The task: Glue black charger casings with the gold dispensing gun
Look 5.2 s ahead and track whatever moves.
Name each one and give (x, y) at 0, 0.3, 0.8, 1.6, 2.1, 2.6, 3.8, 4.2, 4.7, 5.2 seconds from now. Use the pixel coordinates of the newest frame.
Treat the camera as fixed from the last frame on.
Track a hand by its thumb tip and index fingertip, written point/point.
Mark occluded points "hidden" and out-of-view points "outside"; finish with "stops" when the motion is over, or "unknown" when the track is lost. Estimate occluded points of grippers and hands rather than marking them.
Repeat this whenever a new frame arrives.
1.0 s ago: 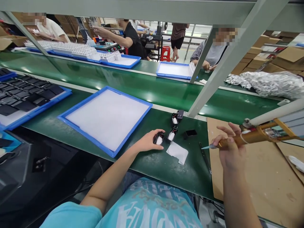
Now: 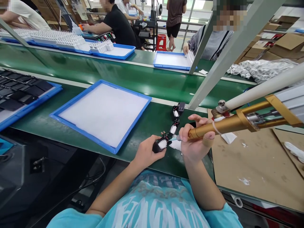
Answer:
gold dispensing gun: (247, 119) (246, 119) (243, 120) (250, 124) (257, 128) (257, 133) (264, 129) (262, 131) (255, 125) (243, 123)
black charger casing: (161, 144) (161, 144) (166, 142) (156, 136) (162, 137) hidden (120, 115) stops
black charger casing: (176, 113) (176, 113) (176, 113) (176, 113) (176, 113) (176, 113) (175, 113) (158, 127) (151, 141) (158, 144)
left hand: (163, 148)/(161, 140) (164, 148)/(161, 140) (170, 146)/(167, 137) (161, 139)/(162, 130) (159, 140)/(163, 129) (160, 139)/(164, 139) (175, 121)/(173, 103) (158, 135)/(160, 116) (153, 148)/(156, 133) (161, 148)/(158, 139)
right hand: (211, 132)/(200, 123) (215, 134)/(203, 117) (211, 136)/(196, 123) (225, 137)/(213, 124) (231, 141)/(221, 128) (234, 145)/(223, 128) (232, 142)/(224, 129) (236, 144)/(226, 129) (240, 138)/(217, 119) (219, 138)/(201, 116)

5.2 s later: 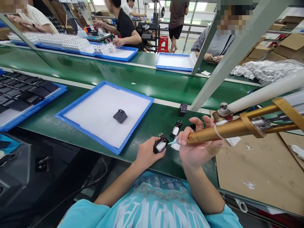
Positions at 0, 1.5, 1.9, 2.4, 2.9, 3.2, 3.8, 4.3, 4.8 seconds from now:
gold dispensing gun: (249, 125) (251, 123) (257, 127) (261, 129) (260, 130) (260, 131) (254, 129) (268, 135) (259, 141)
black charger casing: (161, 145) (168, 144) (159, 139) (160, 139) (162, 142) (147, 132) (123, 116) (119, 115) (119, 115)
black charger casing: hidden hidden (229, 99) (229, 99) (229, 99) (229, 99) (229, 99) (229, 99) (200, 84)
left hand: (163, 149)/(160, 140) (169, 149)/(168, 139) (164, 145)/(165, 133) (161, 140)/(165, 136) (164, 143)/(168, 136) (164, 146)/(166, 139) (130, 118)/(129, 112) (175, 102)/(175, 92) (181, 98)/(183, 93)
right hand: (224, 140)/(205, 117) (228, 142)/(209, 120) (233, 141)/(216, 125) (233, 141)/(220, 126) (235, 142)/(221, 126) (236, 142)/(222, 127) (232, 141)/(221, 126) (244, 149)/(228, 132) (245, 157)/(230, 132)

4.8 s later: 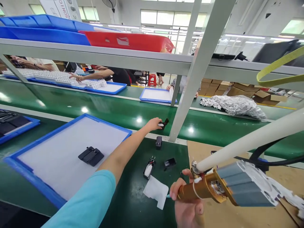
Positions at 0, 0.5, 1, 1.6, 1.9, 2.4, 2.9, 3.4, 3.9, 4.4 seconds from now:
gold dispensing gun: (216, 186) (216, 187) (215, 187) (203, 182) (186, 175) (189, 181) (186, 178) (183, 183) (200, 178) (205, 179)
black charger casing: (162, 125) (113, 182) (103, 198) (101, 204) (112, 205) (116, 208) (119, 204) (119, 206) (111, 194) (118, 195)
left hand: (161, 129)/(162, 124) (131, 175)/(129, 167) (134, 181)/(140, 167) (125, 188)/(128, 178) (134, 196)/(132, 184) (136, 203)/(132, 192) (139, 199)/(138, 186) (142, 201)/(141, 184) (134, 192)/(136, 173) (130, 189)/(139, 178)
right hand: (204, 212)/(194, 174) (198, 206)/(194, 179) (193, 206)/(193, 184) (182, 200)/(176, 169) (165, 195)/(160, 163) (167, 198)/(158, 173) (168, 196)/(158, 165) (165, 199)/(154, 170) (185, 197)/(176, 168) (189, 196)/(182, 170)

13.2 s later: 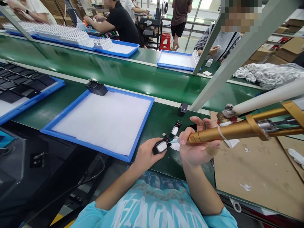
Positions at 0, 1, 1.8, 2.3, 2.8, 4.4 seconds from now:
gold dispensing gun: (256, 127) (253, 129) (262, 134) (265, 140) stops
black charger casing: (161, 146) (166, 145) (164, 134) (175, 139) hidden (173, 135)
left hand: (164, 150)/(163, 141) (171, 148)/(170, 137) (165, 137)/(166, 130) (164, 141)/(168, 129) (165, 141)/(168, 137) (158, 129)/(159, 123)
right hand: (221, 140)/(204, 122) (219, 142)/(200, 127) (239, 149)/(223, 128) (243, 153)/(227, 132) (242, 152)/(228, 132) (244, 152)/(230, 133)

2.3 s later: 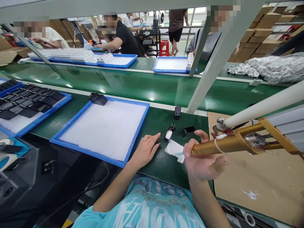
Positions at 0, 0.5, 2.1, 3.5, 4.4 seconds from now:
gold dispensing gun: (247, 141) (246, 141) (248, 140) (229, 144) (251, 138)
black charger casing: (157, 144) hidden (150, 140) (86, 95) (89, 97)
black charger casing: (169, 134) (169, 134) (169, 134) (169, 134) (158, 138)
left hand: (158, 145)/(162, 134) (160, 146)/(163, 141) (149, 134)/(152, 128) (107, 100)/(99, 91) (159, 147)/(165, 126)
right hand: (227, 156)/(211, 134) (225, 156)/(212, 134) (229, 156)/(215, 135) (225, 148)/(218, 134) (224, 154)/(216, 136)

